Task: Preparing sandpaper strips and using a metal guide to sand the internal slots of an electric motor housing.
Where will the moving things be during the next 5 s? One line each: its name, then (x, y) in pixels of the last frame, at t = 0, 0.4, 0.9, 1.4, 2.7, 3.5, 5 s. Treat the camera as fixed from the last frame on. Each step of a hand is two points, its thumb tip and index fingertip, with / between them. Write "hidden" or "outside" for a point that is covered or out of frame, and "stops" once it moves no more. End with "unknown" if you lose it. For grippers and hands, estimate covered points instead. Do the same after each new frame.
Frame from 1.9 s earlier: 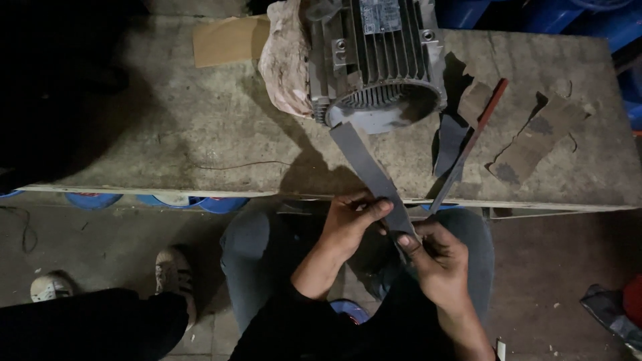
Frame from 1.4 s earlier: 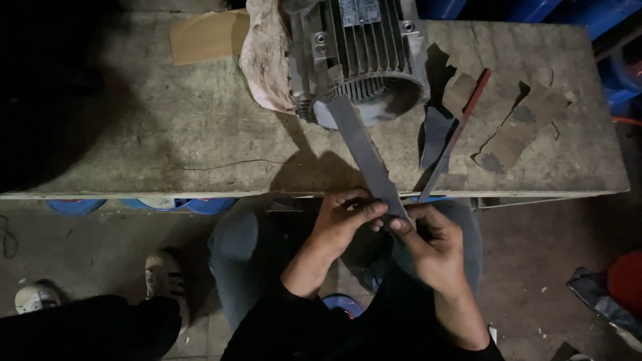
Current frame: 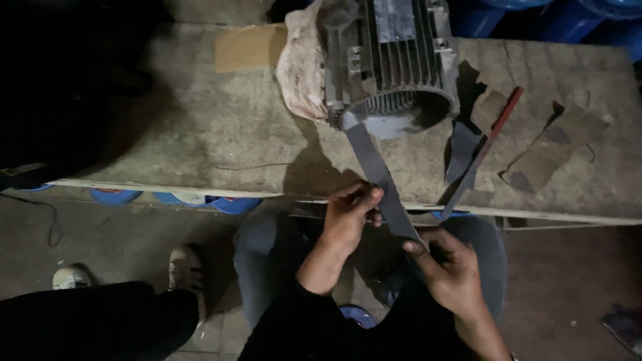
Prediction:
long grey sandpaper strip: (383, 187) (384, 204) (375, 217) (361, 220) (366, 200) (370, 192) (391, 179)
red and grey metal guide blade: (483, 151) (483, 151) (483, 151) (483, 151) (483, 151) (438, 286) (389, 235)
left hand: (380, 191)/(375, 203) (371, 186)/(365, 205) (347, 174)/(337, 193) (332, 174)/(327, 203) (373, 180)/(372, 165) (360, 175)/(377, 178) (399, 183)/(393, 195)
right hand: (409, 243)/(413, 249) (408, 251)/(411, 254) (397, 263)/(402, 270) (387, 269)/(389, 268) (416, 230)/(418, 225) (426, 287)/(448, 259) (384, 113)/(392, 132)

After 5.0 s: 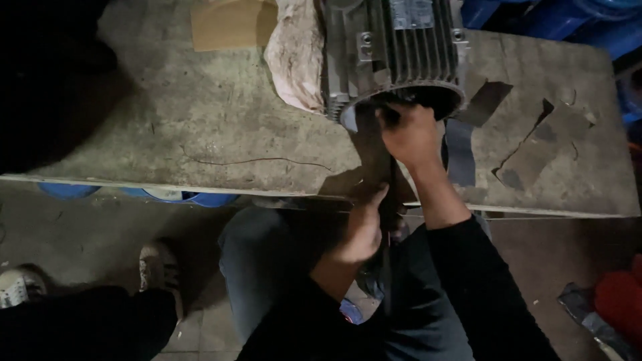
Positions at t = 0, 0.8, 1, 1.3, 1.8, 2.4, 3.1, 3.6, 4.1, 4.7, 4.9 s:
long grey sandpaper strip: (389, 175) (380, 172) (383, 168) (386, 164) (384, 174) (383, 171) (388, 153) (387, 146) (384, 144) (381, 127) (382, 130)
red and grey metal guide blade: (388, 236) (377, 227) (382, 215) (385, 208) (384, 216) (390, 210) (388, 188) (388, 175) stops
left hand: (399, 181)/(388, 191) (373, 191)/(385, 203) (377, 190)/(387, 206) (382, 189)/(391, 205) (380, 183)/(384, 191) (380, 182)/(373, 180) (395, 184)/(390, 179) (385, 180)/(377, 175) (366, 185)/(364, 178) (353, 179)/(360, 170) (351, 178)/(359, 170)
right hand: (384, 105)/(392, 126) (383, 106)/(394, 126) (391, 103)/(395, 123) (389, 103)/(394, 121) (371, 125)/(395, 138) (378, 120)/(387, 131) (384, 237)/(392, 234) (380, 212)/(389, 203) (381, 182)/(393, 186) (380, 150)/(392, 134) (389, 125)/(388, 132)

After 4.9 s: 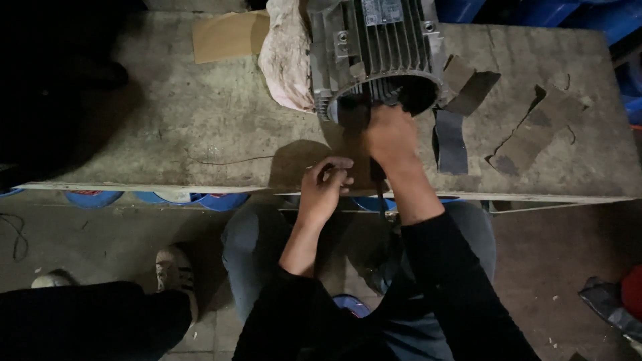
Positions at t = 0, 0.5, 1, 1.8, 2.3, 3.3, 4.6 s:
long grey sandpaper strip: (372, 125) (374, 130) (373, 132) (356, 170) (345, 177) (348, 180) (373, 141)
red and grey metal guide blade: (377, 165) (381, 170) (380, 169) (367, 215) (365, 236) (371, 231) (380, 199)
left hand: (342, 171)/(350, 163) (345, 174)/(354, 167) (345, 176)/(353, 169) (352, 162)/(375, 147) (325, 175)/(371, 151) (359, 201)/(366, 158) (385, 147)/(378, 162)
right hand: (378, 120)/(378, 126) (379, 120)/(378, 127) (372, 104)/(377, 119) (360, 212)/(365, 177) (347, 237)/(367, 192) (360, 239)/(377, 197) (375, 99)/(386, 115)

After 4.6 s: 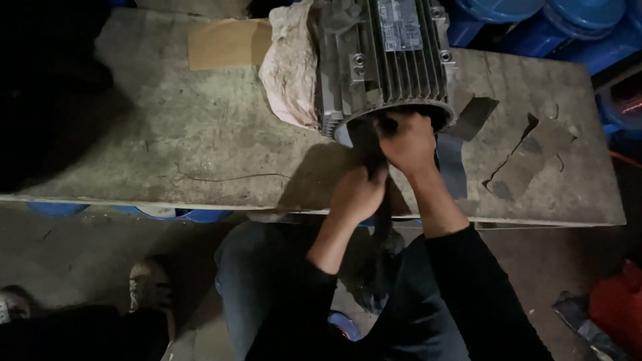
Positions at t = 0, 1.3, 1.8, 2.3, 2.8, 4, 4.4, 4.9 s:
long grey sandpaper strip: (377, 160) (377, 167) (374, 160) (381, 166) (381, 163) (378, 167) (373, 148) (373, 157)
red and grey metal guide blade: (382, 221) (381, 220) (379, 221) (384, 211) (387, 203) (382, 192) (377, 182) (377, 186)
left hand: (392, 170)/(381, 182) (390, 183)/(376, 191) (387, 173)/(374, 178) (389, 179)/(385, 186) (393, 179)/(379, 179) (380, 187)/(371, 194) (371, 184)/(369, 191) (377, 181)/(361, 180)
right hand: (380, 117)/(390, 135) (378, 120)/(383, 132) (388, 201)/(393, 209) (384, 276)/(381, 261) (384, 247)/(388, 243) (374, 123)/(380, 138) (367, 159)/(382, 160) (374, 138)/(377, 149)

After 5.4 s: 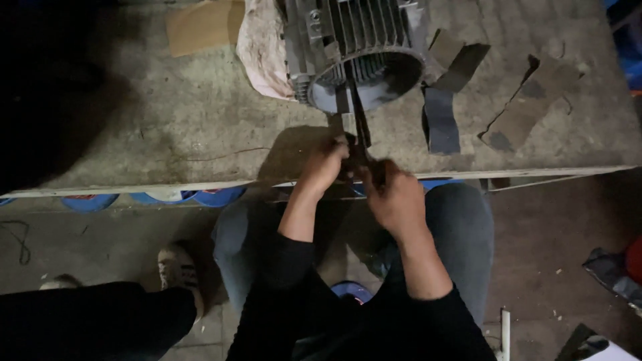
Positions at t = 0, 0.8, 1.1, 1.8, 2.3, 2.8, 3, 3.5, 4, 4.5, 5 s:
long grey sandpaper strip: (360, 118) (354, 105) (352, 91) (357, 104) (354, 92) (352, 83) (357, 106) (357, 94) (354, 86) (354, 81) (350, 77)
red and grey metal guide blade: (362, 145) (358, 130) (356, 110) (362, 129) (358, 113) (355, 98) (362, 130) (362, 118) (358, 105) (357, 94) (354, 90)
left hand: (357, 145)/(355, 145) (344, 126)/(349, 142) (351, 126)/(350, 134) (323, 115)/(307, 107) (321, 110)/(310, 108) (320, 115)/(307, 105) (322, 121)/(309, 105) stops
right hand: (360, 169)/(375, 174) (356, 131)/(363, 135) (352, 103)/(358, 107) (364, 144)/(368, 139) (356, 127)/(364, 116) (354, 106)/(358, 104) (362, 145)/(370, 136) (354, 130)/(366, 128) (357, 121)/(365, 117) (355, 110)/(360, 108) (353, 104)/(361, 101)

